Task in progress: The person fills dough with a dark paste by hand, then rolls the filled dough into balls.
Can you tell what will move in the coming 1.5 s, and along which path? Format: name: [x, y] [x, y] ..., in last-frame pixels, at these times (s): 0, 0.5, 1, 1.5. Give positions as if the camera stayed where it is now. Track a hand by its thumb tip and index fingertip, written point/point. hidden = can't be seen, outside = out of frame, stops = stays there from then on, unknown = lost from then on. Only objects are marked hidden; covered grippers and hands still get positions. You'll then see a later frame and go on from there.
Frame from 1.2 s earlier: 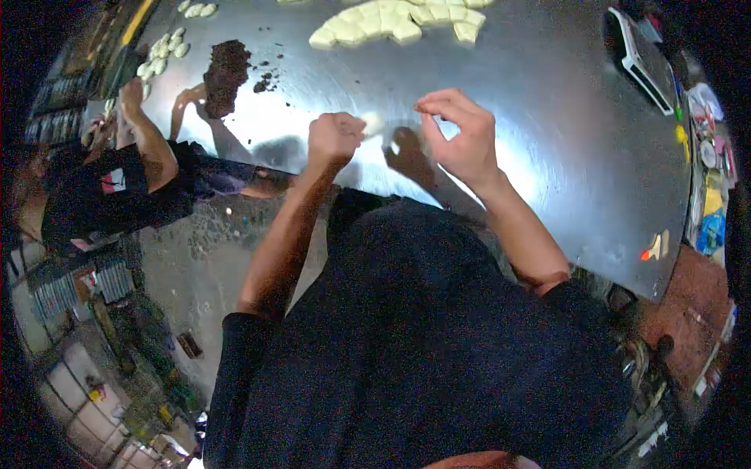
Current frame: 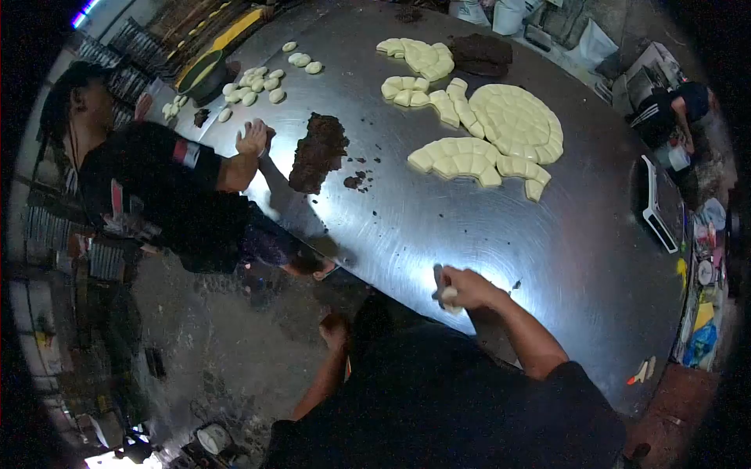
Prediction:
pale cut dough piece: [534, 189] [534, 189] [462, 247] [458, 255]
left hand: [341, 312]/[335, 311] [326, 295]/[336, 307] [485, 262]/[485, 246] [429, 202]/[450, 243]
right hand: [440, 301]/[445, 283] [498, 182]/[505, 171] [488, 235]/[488, 236] [506, 262]/[486, 276]

